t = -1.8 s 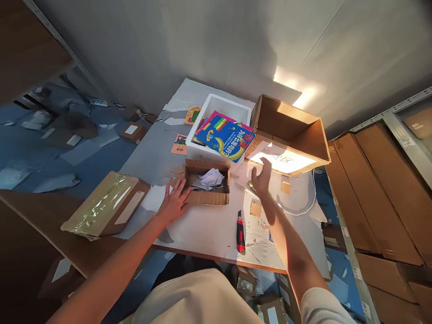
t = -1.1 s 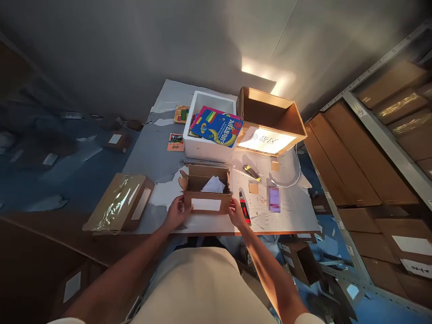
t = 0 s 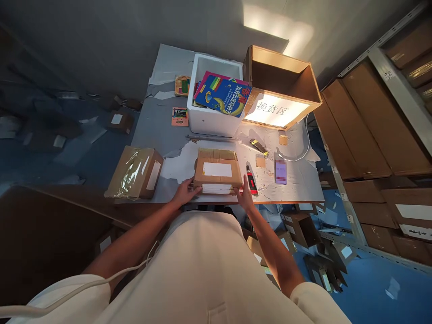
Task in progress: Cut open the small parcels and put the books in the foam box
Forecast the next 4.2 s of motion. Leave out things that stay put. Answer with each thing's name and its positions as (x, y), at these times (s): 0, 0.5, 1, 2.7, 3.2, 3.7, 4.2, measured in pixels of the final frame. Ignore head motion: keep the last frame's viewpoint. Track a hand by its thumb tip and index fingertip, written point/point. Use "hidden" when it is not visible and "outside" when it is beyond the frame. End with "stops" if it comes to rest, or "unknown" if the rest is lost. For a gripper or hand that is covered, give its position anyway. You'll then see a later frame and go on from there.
opened small cardboard box with white labels: (217, 172) (217, 173) (219, 176) hidden (193, 150) (197, 154) (197, 154)
crumpled white packing paper: hidden hidden (219, 175) (215, 167) (204, 172) (200, 181) (201, 183)
left hand: (200, 187)/(198, 181) (206, 177)/(200, 179) (208, 181)/(202, 177) unknown
right hand: (235, 188)/(242, 175) (233, 172)/(238, 158) (234, 167)/(236, 171) (214, 169)/(223, 153) (209, 174)/(210, 160) (222, 178)/(228, 166) (223, 182)/(224, 174)

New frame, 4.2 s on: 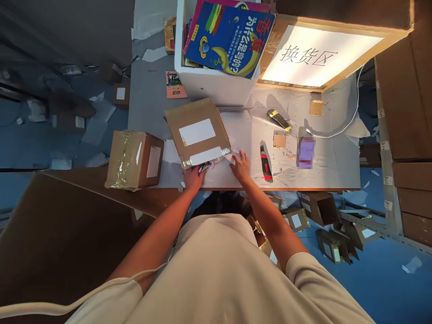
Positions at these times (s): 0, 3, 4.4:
opened small cardboard box with white labels: (198, 133) (271, 256) (271, 256)
white paper scraps: hidden (241, 151) (232, 138)
left hand: (203, 172)/(199, 168) (277, 209)/(279, 199) (232, 140)/(233, 139)
right hand: (231, 165)/(232, 156) (302, 242)/(314, 241) (229, 144)/(227, 140)

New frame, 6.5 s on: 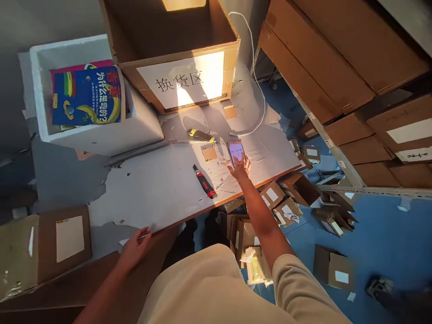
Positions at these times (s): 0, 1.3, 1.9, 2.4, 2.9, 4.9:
small cardboard parcel sealed with shiny tape: (44, 249) (39, 256) (147, 198) (152, 196) (146, 197) (148, 200)
left hand: (150, 236)/(148, 231) (13, 294)/(15, 285) (116, 224)/(111, 207) (130, 226)/(127, 213) (112, 221)/(121, 216) (122, 233)/(118, 214)

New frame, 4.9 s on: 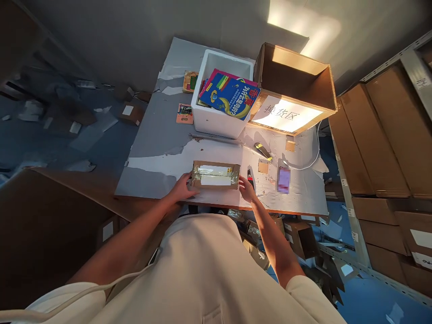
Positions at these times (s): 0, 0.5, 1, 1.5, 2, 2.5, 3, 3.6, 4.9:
small cardboard parcel sealed with shiny tape: (216, 176) (215, 177) (214, 176) (215, 174) (215, 171) (216, 171) (215, 169) (215, 170) (219, 164)
red and black utility knife: (250, 177) (250, 177) (250, 177) (250, 177) (250, 182) (240, 163) (214, 168) (219, 170) (245, 165)
left hand: (198, 189)/(196, 174) (196, 173)/(195, 179) (190, 182)/(192, 177) (195, 183)/(195, 183) (195, 169)/(194, 175) (206, 185)/(207, 176) (205, 181)/(208, 175) (205, 182)/(209, 175) (216, 172)/(207, 156)

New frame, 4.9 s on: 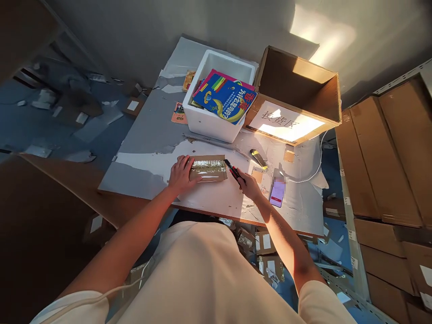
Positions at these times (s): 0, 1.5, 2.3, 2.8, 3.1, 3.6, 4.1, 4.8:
red and black utility knife: (234, 173) (231, 186) (229, 191) (226, 187) (226, 190) (231, 197) (224, 186) (220, 197)
left hand: (201, 177)/(194, 159) (200, 182)/(195, 159) (200, 183)/(195, 160) (200, 182)/(195, 161) (201, 183)/(196, 160) (201, 183)/(195, 160) (181, 156)/(185, 158) (190, 159)/(192, 154)
right hand: (240, 177)/(237, 168) (232, 190)/(229, 178) (230, 194)/(228, 182) (229, 196)/(229, 184) (229, 199)/(230, 186) (233, 205)/(235, 192) (220, 182)/(225, 183) (217, 194)/(218, 195)

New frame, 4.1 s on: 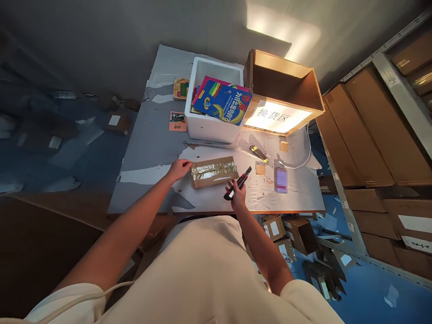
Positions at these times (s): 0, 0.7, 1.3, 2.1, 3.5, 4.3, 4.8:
small cardboard parcel sealed with shiny tape: (215, 172) (215, 172) (210, 170) (211, 175) (207, 175) (211, 181) (211, 180)
red and black utility knife: (238, 183) (236, 193) (238, 182) (238, 185) (246, 183) (237, 182) (235, 189)
left hand: (192, 163)/(194, 165) (201, 164)/(201, 159) (193, 162)/(190, 160) (207, 188)/(200, 164) (201, 189)/(186, 164) (193, 185)/(192, 184) (192, 195)/(192, 192)
right hand: (234, 180)/(237, 180) (233, 192)/(233, 193) (235, 181)/(236, 181) (239, 191)/(239, 177) (239, 192)/(242, 185) (232, 185)/(235, 185) (229, 196)/(234, 195)

